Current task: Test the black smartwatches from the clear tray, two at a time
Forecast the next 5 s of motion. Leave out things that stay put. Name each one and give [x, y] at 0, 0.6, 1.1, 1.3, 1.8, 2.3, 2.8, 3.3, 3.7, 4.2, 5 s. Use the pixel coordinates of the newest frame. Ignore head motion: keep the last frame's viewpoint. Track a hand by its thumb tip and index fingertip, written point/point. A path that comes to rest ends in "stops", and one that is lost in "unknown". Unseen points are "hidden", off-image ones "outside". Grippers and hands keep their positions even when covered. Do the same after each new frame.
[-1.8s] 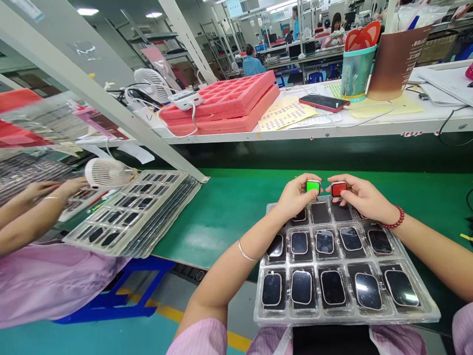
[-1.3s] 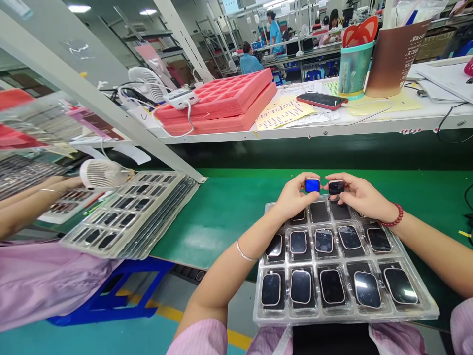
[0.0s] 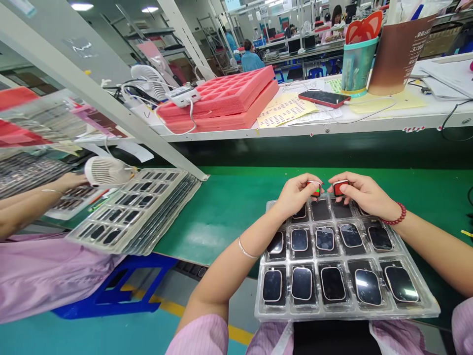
black smartwatch: [315, 188] [317, 185] [316, 184] [316, 184] [315, 186] [314, 184] [312, 184] [314, 183] [312, 176] [306, 172] [317, 184]
black smartwatch: [341, 188] [345, 188] [342, 185] [341, 186] [342, 189] [340, 187] [339, 187] [338, 186] [341, 180] [349, 172] [343, 186]
left hand: [324, 183]/[322, 186] [319, 182]/[323, 178] [320, 192]/[324, 178] [320, 193]/[324, 179] [323, 190]/[324, 180] [319, 193]/[322, 180] [319, 189]/[320, 179] [316, 193]/[320, 177] [321, 187]/[316, 167] [297, 158]/[318, 174] [321, 193]/[324, 176]
right hand: [336, 187]/[329, 185] [337, 191]/[334, 189] [338, 195]/[331, 182] [339, 196]/[330, 181] [338, 195]/[330, 189] [341, 195]/[329, 180] [340, 194]/[328, 182] [339, 197]/[326, 181] [337, 189]/[332, 172] [355, 159]/[333, 179] [336, 194]/[331, 183]

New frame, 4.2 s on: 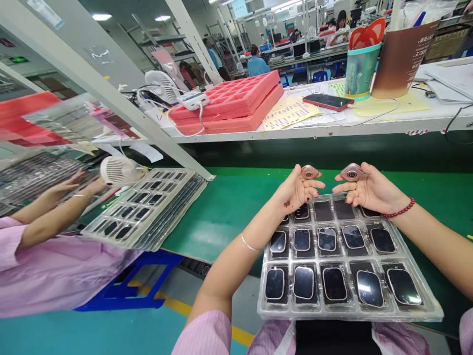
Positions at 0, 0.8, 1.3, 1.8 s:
black smartwatch: [309, 174] [320, 185] stops
black smartwatch: [352, 174] [345, 187] stops
left hand: [300, 160]/[320, 176] [324, 194]/[327, 177] stops
right hand: [357, 162]/[336, 180] [339, 195]/[333, 185] stops

